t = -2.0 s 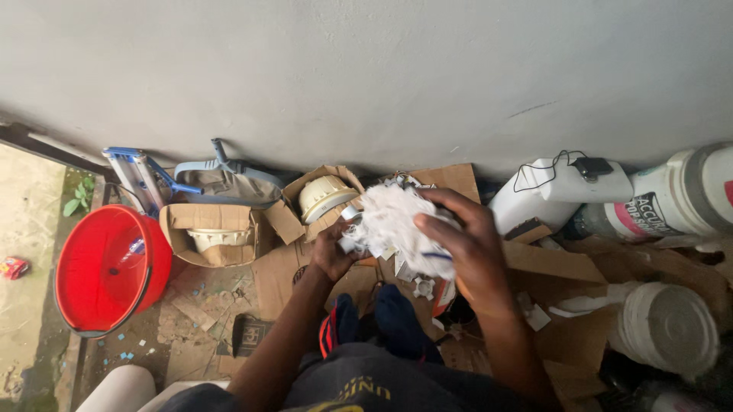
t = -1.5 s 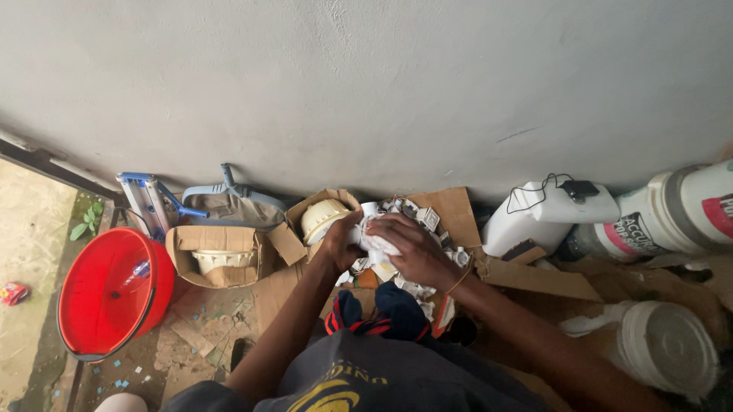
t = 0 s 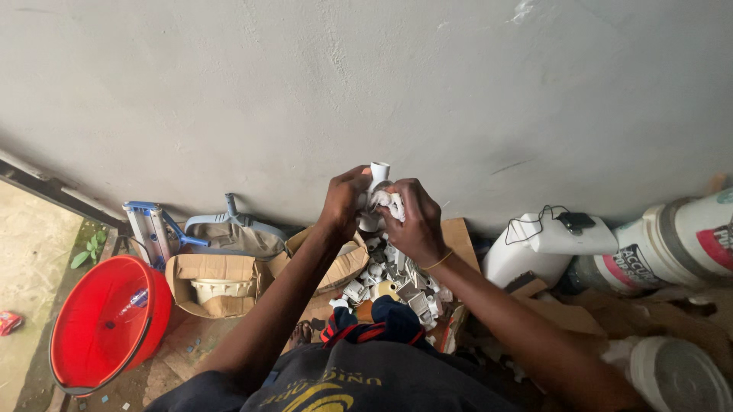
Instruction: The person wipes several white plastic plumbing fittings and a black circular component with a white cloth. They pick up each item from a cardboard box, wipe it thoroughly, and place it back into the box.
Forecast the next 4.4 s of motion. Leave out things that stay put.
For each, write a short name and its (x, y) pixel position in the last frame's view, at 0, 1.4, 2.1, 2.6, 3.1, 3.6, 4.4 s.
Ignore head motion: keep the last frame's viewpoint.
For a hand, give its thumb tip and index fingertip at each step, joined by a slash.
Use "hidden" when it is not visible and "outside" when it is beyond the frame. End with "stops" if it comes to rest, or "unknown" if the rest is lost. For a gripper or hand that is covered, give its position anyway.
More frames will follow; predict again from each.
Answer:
white four-way plastic junction fitting: (376, 192) (375, 195) (379, 189) (379, 189) (372, 198) (365, 177) (347, 193)
white cloth with blue stripe: (387, 204) (384, 195) (384, 204) (382, 212) (376, 214) (374, 212) (439, 211)
left hand: (368, 178)/(383, 174) (367, 183)/(382, 170) (367, 174)/(381, 167) (368, 171)/(382, 166) (366, 176)/(379, 178) (345, 156)/(369, 155) (315, 173)/(343, 166)
right hand: (384, 207)/(389, 191) (402, 214)/(383, 201) (374, 227)/(374, 200) (376, 210)/(373, 210) (383, 240)/(374, 221) (387, 207)/(368, 213) (427, 229)/(433, 201)

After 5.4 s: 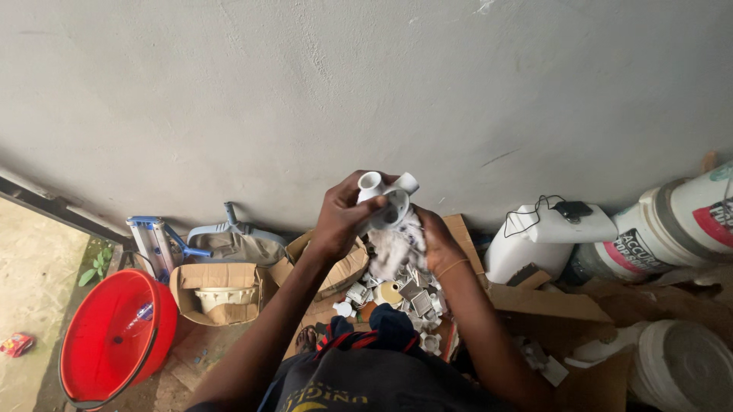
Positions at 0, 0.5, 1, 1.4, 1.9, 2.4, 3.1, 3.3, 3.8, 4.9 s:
white four-way plastic junction fitting: (385, 201) (372, 219) (358, 212) (360, 225) (353, 236) (362, 219) (364, 209) (365, 213) (370, 193) (331, 194)
white cloth with blue stripe: (397, 243) (408, 205) (409, 222) (405, 240) (394, 265) (393, 289) (390, 244) (405, 235) (392, 267) (411, 245)
left hand: (382, 197)/(385, 179) (356, 200)/(374, 197) (347, 195)/(364, 183) (346, 206)/(369, 200) (348, 213)/(367, 218) (384, 199)/(383, 191) (377, 186)/(378, 197) (374, 188)/(375, 202) (381, 167)/(368, 170) (310, 177)/(323, 191)
right hand: (407, 205)/(391, 216) (425, 198)/(416, 178) (430, 213)/(424, 195) (409, 220)/(404, 206) (398, 258)/(385, 225) (403, 241)/(383, 240) (413, 227)/(398, 216) (417, 220)/(400, 216) (402, 228)/(390, 206) (410, 238)/(409, 200)

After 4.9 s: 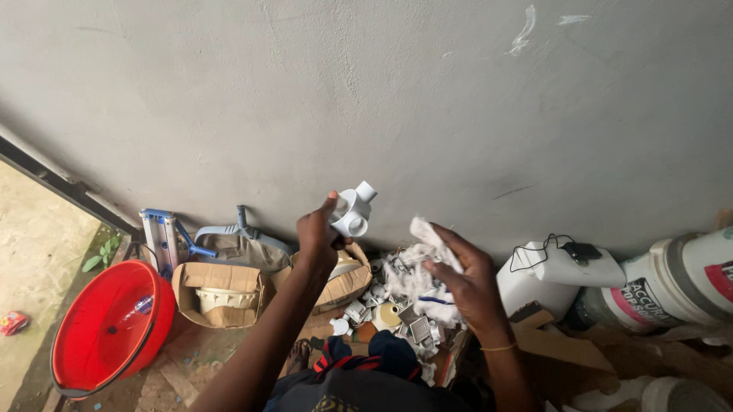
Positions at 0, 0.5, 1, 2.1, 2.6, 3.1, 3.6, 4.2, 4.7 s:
white four-way plastic junction fitting: (350, 211) (369, 215) (371, 202) (373, 189) (419, 196) (383, 219) (376, 189) (391, 203) (380, 189)
white cloth with blue stripe: (426, 270) (390, 262) (407, 272) (377, 294) (393, 278) (427, 234) (397, 284) (412, 252) (389, 286)
left hand: (332, 192)/(343, 206) (356, 192)/(352, 213) (353, 183)/(361, 207) (355, 167)/(353, 185) (386, 172)/(407, 162) (385, 195)/(393, 214) (381, 188)/(388, 184) (364, 178)/(391, 188) (381, 190)/(393, 162)
right hand: (426, 263)/(428, 225) (402, 273)/(389, 241) (408, 249)/(440, 214) (385, 240)/(386, 220) (420, 234)/(413, 225) (425, 253)/(413, 240) (418, 224)/(399, 220) (420, 249)/(411, 229) (409, 226)/(396, 218)

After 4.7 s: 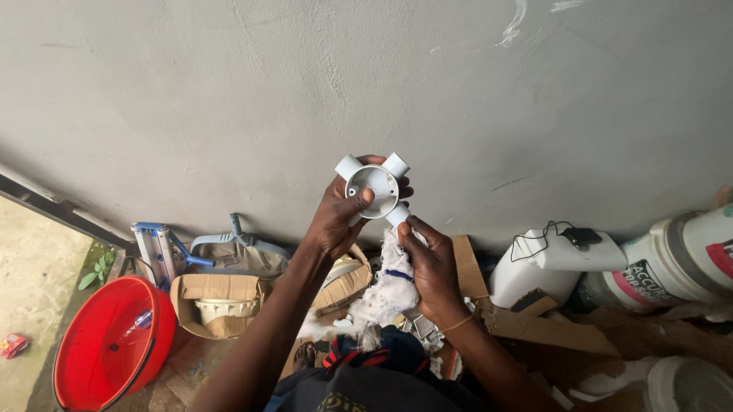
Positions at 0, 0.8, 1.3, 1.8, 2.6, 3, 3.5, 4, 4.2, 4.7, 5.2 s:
white four-way plastic junction fitting: (372, 191) (372, 188) (295, 160) (356, 181) (363, 194) (360, 203) (356, 198) (375, 194) (383, 201) (367, 243) (373, 211)
white cloth with blue stripe: (388, 286) (396, 294) (455, 294) (449, 291) (408, 293) (401, 238) (375, 283) (392, 289) (406, 272) (408, 247) (402, 288)
left hand: (373, 193)/(383, 163) (355, 189)/(381, 155) (272, 147)/(310, 147) (312, 172)/(358, 161) (369, 193)/(362, 173) (375, 202)/(360, 186) (380, 199)/(343, 177) (371, 240)/(344, 148) (315, 190)/(336, 181) (356, 210)/(360, 237) (373, 214)/(368, 195)
right hand: (404, 225)/(391, 218) (412, 224)/(395, 213) (488, 241)/(480, 231) (484, 238)/(475, 228) (404, 257)/(405, 234) (400, 243)/(390, 224) (387, 218)/(377, 217) (421, 226)/(402, 224) (419, 239)/(414, 219) (422, 264)/(400, 258) (410, 239)/(403, 227)

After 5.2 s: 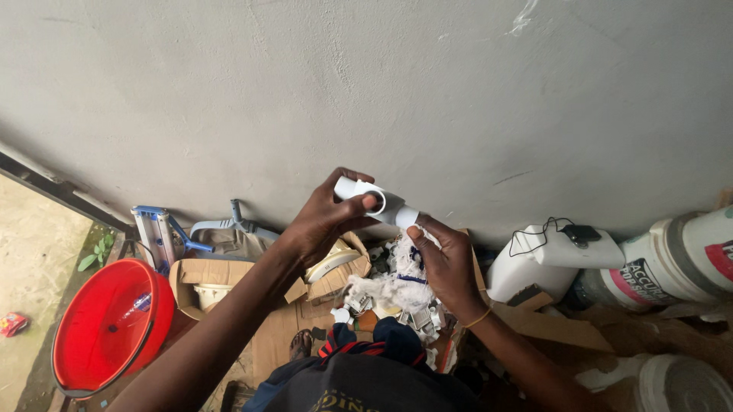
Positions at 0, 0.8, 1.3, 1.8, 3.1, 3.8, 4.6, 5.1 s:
white four-way plastic junction fitting: (373, 201) (354, 186) (330, 189) (368, 214) (402, 217) (423, 244) (441, 261) (431, 256)
white cloth with blue stripe: (401, 280) (405, 299) (439, 246) (403, 211) (465, 227) (460, 238) (501, 248) (453, 272)
left hand: (374, 204)/(369, 186) (335, 235)/(354, 147) (294, 190)/(326, 173) (365, 205)/(367, 201) (376, 212)/(391, 210) (426, 285)/(421, 199) (451, 302)/(445, 199) (428, 294)/(449, 190)
right hand: (410, 231)/(404, 219) (409, 221)/(388, 236) (461, 211)/(462, 187) (390, 232)/(416, 183) (488, 231)/(480, 189) (480, 207)/(461, 201) (546, 203)/(508, 202) (453, 242)/(456, 224)

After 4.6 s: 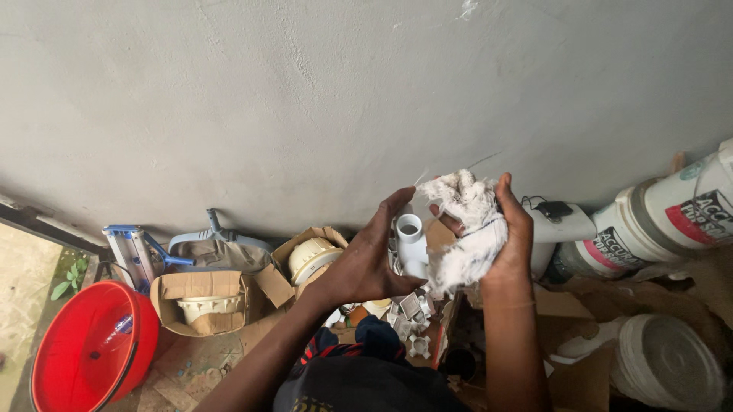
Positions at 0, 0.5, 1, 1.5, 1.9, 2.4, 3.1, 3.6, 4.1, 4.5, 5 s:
white four-way plastic junction fitting: (411, 246) (402, 243) (422, 251) (401, 227) (395, 219) (336, 219) (350, 230) (343, 220) (319, 225) (273, 207) (264, 229)
white cloth with blue stripe: (467, 227) (426, 256) (429, 289) (417, 179) (407, 232) (417, 246) (404, 256) (389, 246) (363, 249) (333, 272) (285, 256)
left hand: (425, 285)/(408, 186) (403, 281)/(411, 176) (410, 268)/(453, 225) (392, 237)/(358, 165) (361, 224)/(380, 203) (318, 211)/(334, 203) (332, 220)/(341, 221) (323, 210)/(328, 214) (306, 207)/(305, 213) (254, 192)/(250, 198) (251, 209)/(253, 216)
right hand: (504, 179)/(470, 182) (423, 227)/(423, 209) (430, 250)/(419, 201) (391, 259)/(402, 195) (396, 258)/(407, 190) (440, 246)/(429, 181) (429, 218)/(419, 214) (393, 236)/(391, 212) (366, 257)/(352, 237) (317, 239)/(312, 234) (306, 249)/(289, 242)

